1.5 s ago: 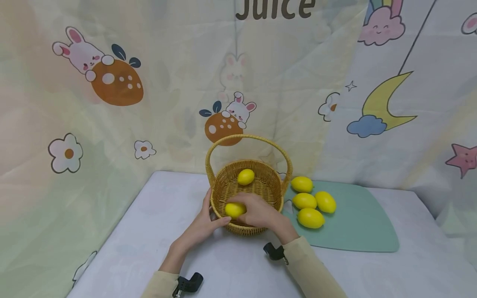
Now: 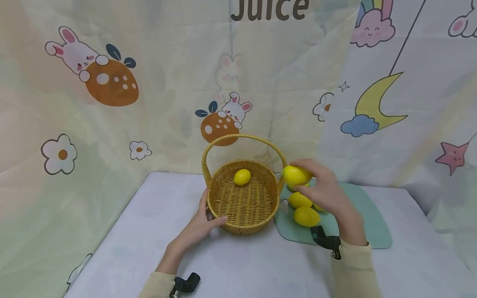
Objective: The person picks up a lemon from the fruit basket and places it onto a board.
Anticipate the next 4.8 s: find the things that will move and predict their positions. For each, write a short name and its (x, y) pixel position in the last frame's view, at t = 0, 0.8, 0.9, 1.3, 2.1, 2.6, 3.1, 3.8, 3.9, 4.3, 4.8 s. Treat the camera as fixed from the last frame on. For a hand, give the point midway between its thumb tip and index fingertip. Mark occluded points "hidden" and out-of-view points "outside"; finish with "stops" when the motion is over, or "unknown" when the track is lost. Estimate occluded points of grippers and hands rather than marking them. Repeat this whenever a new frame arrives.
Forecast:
yellow lemon: (297, 175) (322, 180) (323, 181) (326, 182) (317, 184) stops
right hand: (295, 177) (323, 181) (325, 181) (328, 181) (325, 176) (320, 171) (303, 172) (279, 178) (274, 179) (255, 180) (246, 184)

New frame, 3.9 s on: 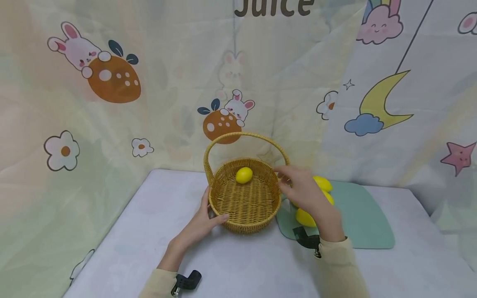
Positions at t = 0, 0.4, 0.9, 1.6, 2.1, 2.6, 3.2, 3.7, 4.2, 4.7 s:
yellow lemon: (244, 175) (244, 175) (244, 175) (242, 176) (242, 179) (238, 182) (241, 194) (246, 209) (248, 214) (261, 205)
right hand: (277, 178) (257, 179) (247, 183) (242, 182) (239, 185) (236, 181) (240, 196) (246, 210) (249, 217) (259, 208)

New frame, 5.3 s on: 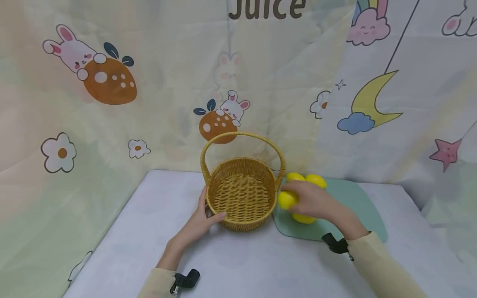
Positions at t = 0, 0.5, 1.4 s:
yellow lemon: (288, 199) (316, 203) (327, 213)
right hand: (287, 202) (315, 204) (326, 214)

